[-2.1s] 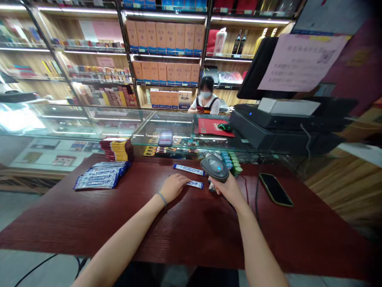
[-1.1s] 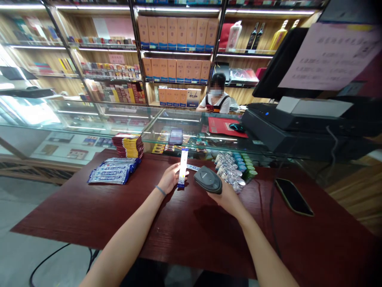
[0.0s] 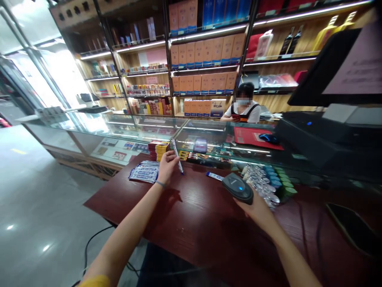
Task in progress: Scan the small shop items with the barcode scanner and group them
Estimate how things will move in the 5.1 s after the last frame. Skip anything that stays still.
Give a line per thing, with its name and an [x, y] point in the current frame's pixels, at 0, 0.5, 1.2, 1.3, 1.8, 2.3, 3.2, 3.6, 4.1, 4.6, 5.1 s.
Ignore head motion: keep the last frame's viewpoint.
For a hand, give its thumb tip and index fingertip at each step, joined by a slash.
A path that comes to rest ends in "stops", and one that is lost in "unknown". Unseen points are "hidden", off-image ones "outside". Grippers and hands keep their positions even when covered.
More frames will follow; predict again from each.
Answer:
gray handheld barcode scanner: [238, 188] [238, 189] [237, 190] [237, 190] [237, 189] [238, 189] [262, 181] [260, 181] [243, 186] [223, 196] [224, 196]
blue and white stick packet: [177, 157] [149, 163] [143, 180] [144, 180] [144, 182] stops
blue and white stick packet: [217, 177] [217, 177] [217, 177] [217, 177] [217, 177] [217, 177] [217, 177] [226, 183] [189, 175] stops
left hand: [181, 157]/[174, 153] [146, 169]/[148, 163] [138, 183]/[145, 179] [138, 183]/[145, 179] [138, 184]/[145, 179] [143, 185]/[148, 179] [224, 185]/[230, 179] [225, 186]/[231, 184] [189, 171]/[189, 170] [188, 174]/[188, 172] [188, 174]/[188, 172]
right hand: [233, 196]/[236, 187] [233, 197]/[236, 188] [231, 197]/[234, 189] [231, 197]/[234, 190] [232, 197]/[235, 190] [234, 196]/[236, 188] [253, 189]/[256, 182] [252, 189]/[255, 182] [236, 193]/[240, 184] [223, 208]/[223, 194] [223, 207]/[224, 195]

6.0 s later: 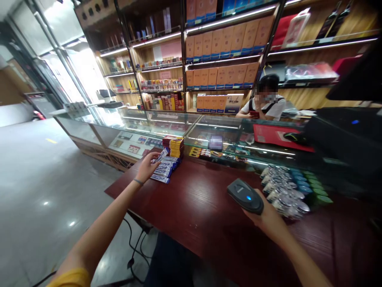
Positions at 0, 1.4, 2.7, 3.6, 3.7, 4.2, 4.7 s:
gray handheld barcode scanner: [245, 196] [250, 194] [359, 196] [234, 201] [233, 203] [237, 201] [241, 199]
blue and white stick packet: [160, 158] [159, 171] hidden hidden hidden hidden hidden
small silver-capped candy bottle, yellowish label: hidden hidden [281, 205] [201, 169] [200, 169] [200, 166] [191, 161]
left hand: [161, 162]/[160, 155] [164, 173]/[166, 166] [286, 215]/[292, 205] [199, 165]/[202, 160] [199, 165]/[201, 160] [198, 163]/[199, 159] [193, 164]/[191, 156]
right hand: [243, 206]/[245, 197] [246, 204]/[248, 195] [331, 199]/[339, 214] [239, 215]/[238, 195] [238, 216]/[237, 202] [238, 212]/[238, 199] [242, 210]/[242, 198]

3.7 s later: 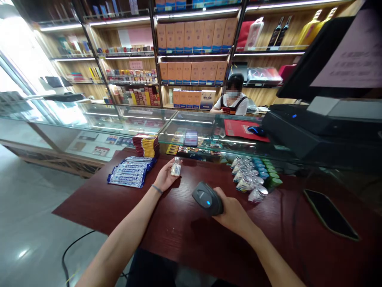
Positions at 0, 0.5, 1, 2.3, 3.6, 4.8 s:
gray handheld barcode scanner: [208, 199] [211, 196] [214, 193] [217, 191] [295, 177] [210, 198]
small silver-capped candy bottle, yellowish label: [176, 167] [176, 164] [167, 160] [165, 150] stops
small silver-capped candy bottle, yellowish label: hidden hidden hidden [243, 183] [250, 184] [180, 167]
left hand: [174, 163]/[177, 158] [173, 161]/[174, 157] [169, 163]/[166, 154] [170, 153]/[163, 143] [246, 188]/[249, 178] [177, 165]/[180, 157]
right hand: [213, 210]/[211, 197] [212, 207]/[212, 193] [215, 205]/[216, 192] [215, 202]/[217, 193] [278, 181]/[281, 192] [215, 210]/[214, 200]

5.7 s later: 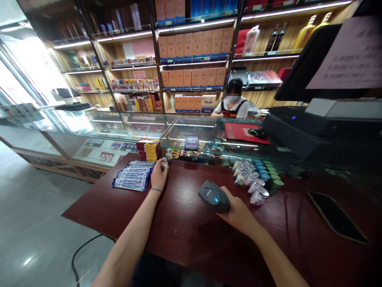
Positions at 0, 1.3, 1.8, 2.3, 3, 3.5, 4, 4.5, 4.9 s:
gray handheld barcode scanner: [214, 196] [220, 193] [281, 178] [313, 179] [266, 178] [209, 201] [212, 199] [217, 191] [222, 185]
small silver-capped candy bottle, yellowish label: [164, 164] [167, 157] stops
small silver-capped candy bottle, pink label: [259, 196] [259, 196] [259, 196] [261, 197] [206, 174] [181, 169] [182, 168] [180, 165] [175, 164]
left hand: [167, 167]/[164, 159] [172, 160]/[164, 150] [215, 179]/[210, 167] [268, 206]/[266, 186] [207, 175]/[202, 162] [180, 166]/[181, 160] [179, 165]/[180, 159] [178, 164]/[173, 158] [179, 165]/[173, 159]
right hand: [216, 208]/[215, 195] [220, 204]/[220, 193] [265, 183]/[268, 183] [292, 183]/[296, 196] [257, 185]/[262, 178] [216, 213]/[211, 192] [219, 210]/[215, 197] [223, 201]/[219, 189] [224, 193]/[223, 182]

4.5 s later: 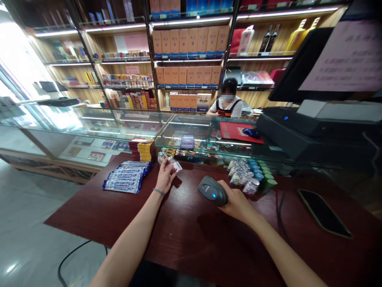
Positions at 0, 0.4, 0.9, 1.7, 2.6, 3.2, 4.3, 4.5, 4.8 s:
gray handheld barcode scanner: [213, 191] [217, 185] [215, 187] [216, 189] [265, 181] [310, 173] [262, 175] [233, 182] [215, 195]
small silver-capped candy bottle, pink label: [175, 165] [170, 164] [172, 158] stops
small silver-capped candy bottle, pink label: [251, 187] [251, 187] [251, 187] [251, 187] [253, 186] [254, 186] [183, 170] [177, 168] [176, 168]
left hand: [173, 164]/[168, 158] [174, 165]/[168, 159] [176, 161]/[174, 154] [177, 158]/[174, 148] [196, 158]/[190, 148] [255, 193]/[255, 175] [185, 170]/[178, 160] [176, 166]/[176, 162] [174, 166]/[176, 163]
right hand: [219, 202]/[215, 189] [220, 194]/[219, 183] [215, 197]/[215, 185] [216, 199]/[216, 189] unknown

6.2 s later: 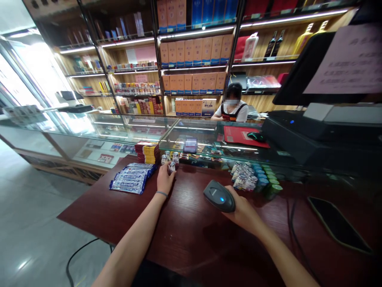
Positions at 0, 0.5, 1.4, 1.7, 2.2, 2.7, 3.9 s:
gray handheld barcode scanner: [219, 196] [220, 195] [222, 196] [231, 189] [284, 175] [304, 176] [229, 186]
small silver-capped candy bottle, yellowish label: hidden hidden hidden hidden [246, 182] [245, 183] [185, 176]
left hand: [174, 172]/[171, 163] [177, 166]/[174, 158] [177, 165]/[170, 154] [179, 163]/[173, 154] [222, 182]/[217, 167] [245, 190]/[246, 176] [183, 175]/[185, 168]
right hand: [220, 208]/[220, 194] [222, 208]/[221, 193] [224, 207]/[223, 193] [230, 200]/[230, 186] [270, 183]/[277, 178] [288, 181]/[296, 183] [225, 195]/[229, 183]

